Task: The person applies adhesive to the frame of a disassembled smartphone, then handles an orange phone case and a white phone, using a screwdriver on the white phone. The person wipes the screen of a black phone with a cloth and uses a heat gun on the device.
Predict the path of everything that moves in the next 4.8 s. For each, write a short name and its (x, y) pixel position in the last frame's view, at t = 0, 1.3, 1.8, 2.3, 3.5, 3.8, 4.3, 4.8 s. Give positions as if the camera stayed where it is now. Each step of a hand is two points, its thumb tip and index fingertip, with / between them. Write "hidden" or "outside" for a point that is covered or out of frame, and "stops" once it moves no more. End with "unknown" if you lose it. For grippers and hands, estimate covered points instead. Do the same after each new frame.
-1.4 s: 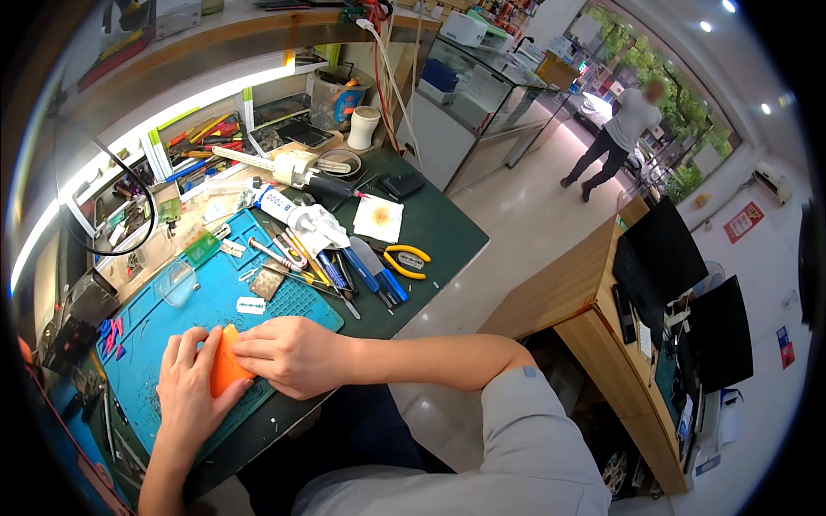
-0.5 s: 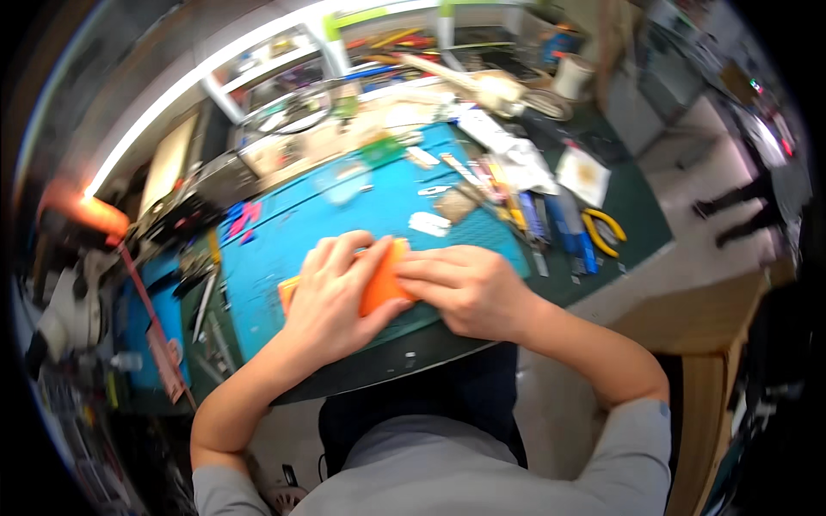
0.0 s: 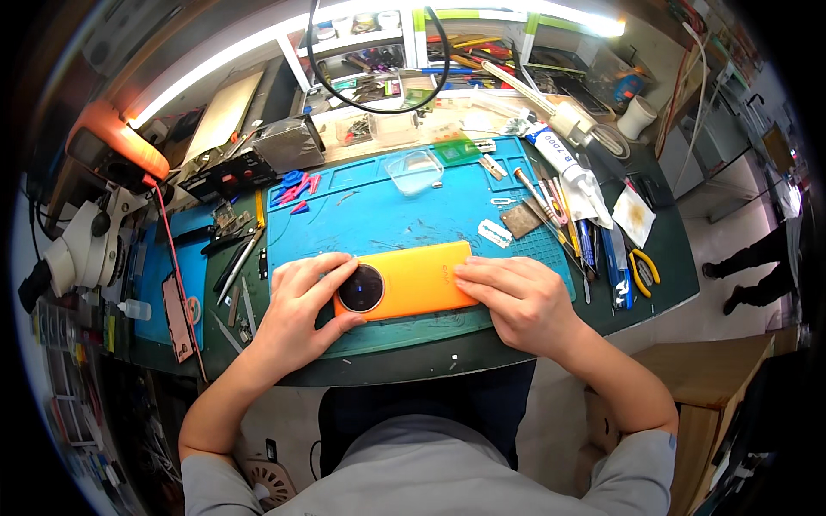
smartphone with orange back and black screen: (405, 281) (405, 281) (409, 280) (411, 279) (399, 265) (377, 223) (383, 252) (382, 221)
left hand: (356, 321)/(355, 267) (361, 335)/(349, 277) (399, 317)/(394, 253) (453, 304)/(452, 240) (370, 296)/(361, 260) (352, 240)/(338, 198) (355, 251)/(353, 224) (346, 239)/(361, 199)
right hand: (493, 296)/(468, 281) (492, 297)/(468, 276) (464, 318)/(455, 280) (475, 307)/(452, 276) (449, 282)/(436, 250) (425, 222)/(421, 208) (422, 258)/(416, 245) (414, 229)/(400, 224)

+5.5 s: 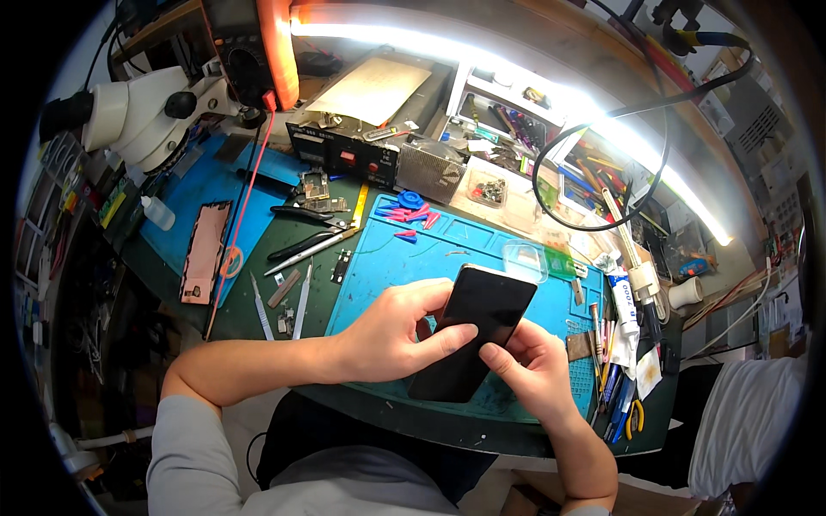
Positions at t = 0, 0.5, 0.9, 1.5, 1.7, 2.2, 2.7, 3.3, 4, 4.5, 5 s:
smartphone with orange back and black screen: (472, 333) (468, 337) (466, 349) (476, 322) (471, 327) (454, 348) stops
small white wiping cloth: (625, 346) (625, 346) (625, 346) (625, 346) (625, 346) (625, 346) (624, 339) (637, 358) (588, 458) hidden hidden
left hand: (471, 334)/(478, 309) (464, 304)/(482, 293) (445, 261)/(432, 307) (461, 290)/(470, 301) (465, 336)/(475, 314) (446, 351)/(463, 316) (437, 345)/(486, 338) (372, 346)/(397, 329) (359, 353)/(375, 337) (356, 351)/(369, 335) (349, 336)/(359, 320)
right hand: (482, 350)/(478, 325) (488, 351)/(477, 327) (490, 352)/(474, 326) (506, 326)/(494, 316) (520, 319)/(498, 330) (674, 401)/(681, 377) (628, 350)/(635, 354) (652, 356)/(652, 359) (580, 446)/(597, 427) (494, 440)/(487, 436) (505, 424)/(502, 411)

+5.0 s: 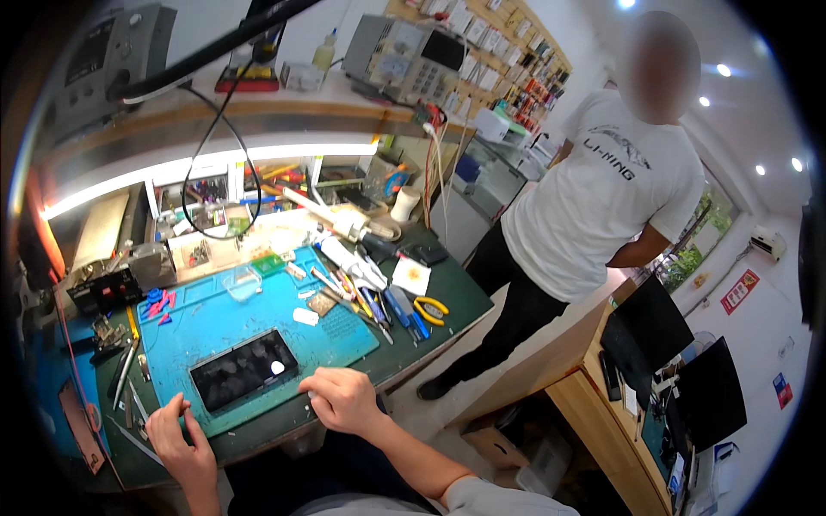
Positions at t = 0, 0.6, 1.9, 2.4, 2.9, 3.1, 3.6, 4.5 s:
small white wiping cloth: hidden outside (293, 391) (213, 505) (208, 505) (207, 505) (212, 511) (255, 350)
right hand: (318, 390)/(304, 384) (330, 403)/(336, 420) (314, 384)/(308, 372) (217, 498)/(210, 493) (209, 496)/(206, 498) (208, 495)/(205, 497) (218, 502)/(209, 504) (274, 410)/(274, 348)

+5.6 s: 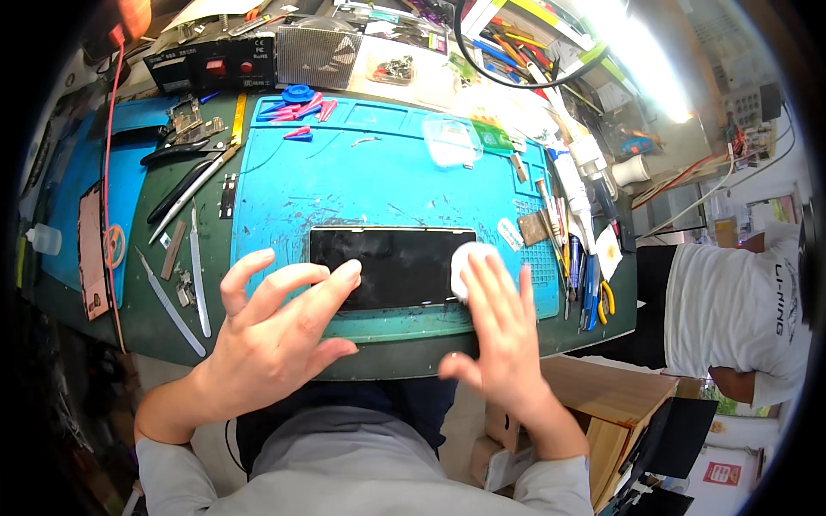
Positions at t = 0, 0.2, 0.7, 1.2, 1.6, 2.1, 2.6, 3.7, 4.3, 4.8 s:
small white wiping cloth: (469, 268) (466, 243) (401, 296) (335, 258) (357, 266) (337, 286) (378, 294) (422, 234) (476, 273) (443, 296)
left hand: (340, 348)/(353, 274) (339, 345)/(352, 270) (289, 299)/(275, 230) (277, 278)/(235, 196) (275, 278)/(230, 198) (274, 278)/(226, 196) (275, 271)/(225, 193) (268, 272)/(228, 194) (263, 273)/(221, 191) (261, 267)/(221, 190)
right hand: (425, 373)/(468, 270) (421, 356)/(464, 253) (385, 392)/(409, 280) (344, 388)/(349, 261) (354, 381)/(351, 256) (342, 395)/(336, 272) (365, 403)/(379, 292) (395, 334)/(427, 231) (429, 368)/(473, 273) (387, 387)/(438, 299)

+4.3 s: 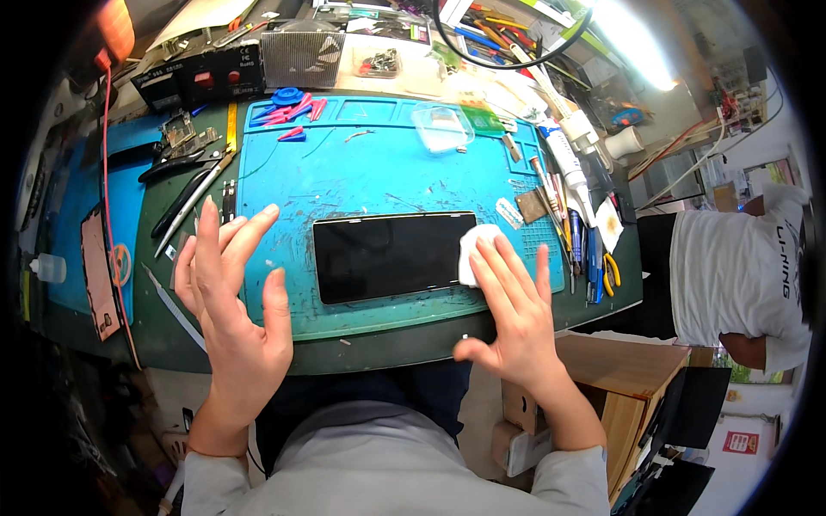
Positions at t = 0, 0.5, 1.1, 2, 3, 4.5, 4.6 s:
smartphone with orange back and black screen: (396, 257) (396, 257) (396, 257) (396, 257) (438, 263) (436, 272) (430, 262)
small white wiping cloth: (479, 254) (449, 280) (406, 234) (470, 287) (569, 241) (524, 251) (509, 274)
left hand: (270, 273)/(222, 197) (268, 267)/(222, 196) (250, 287)/(216, 196) (366, 261)/(372, 179) (486, 239)/(471, 211) (462, 224)/(465, 214) (453, 215)/(457, 207)
right hand: (441, 353)/(476, 255) (402, 375)/(444, 284) (357, 343)/(401, 242) (478, 313)/(474, 289) (564, 257)/(584, 239) (525, 274)/(534, 257) (510, 298)/(519, 285)

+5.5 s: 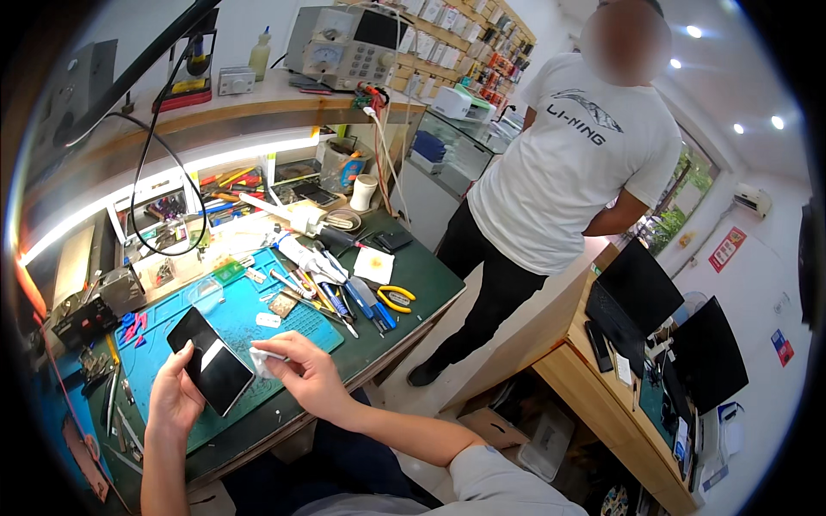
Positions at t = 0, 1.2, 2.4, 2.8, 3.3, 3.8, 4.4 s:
smartphone with orange back and black screen: (212, 360) (186, 324) (199, 383) (182, 364) (227, 366) (224, 366) (185, 400)
small white wiping cloth: (265, 361) (232, 364) (209, 335) (251, 433) (325, 341) (288, 354) (197, 465)
left hand: (188, 344)/(194, 338) (177, 332)/(172, 318) (183, 360)/(198, 350) (166, 346)/(176, 335) (234, 357)/(229, 329) (222, 353)/(209, 319) (114, 491)/(104, 479)
right hand: (272, 364)/(254, 345) (238, 364)/(225, 348) (224, 345)/(206, 331) (270, 430)/(242, 425) (331, 344)/(322, 331) (297, 361)/(283, 346) (206, 470)/(194, 466)

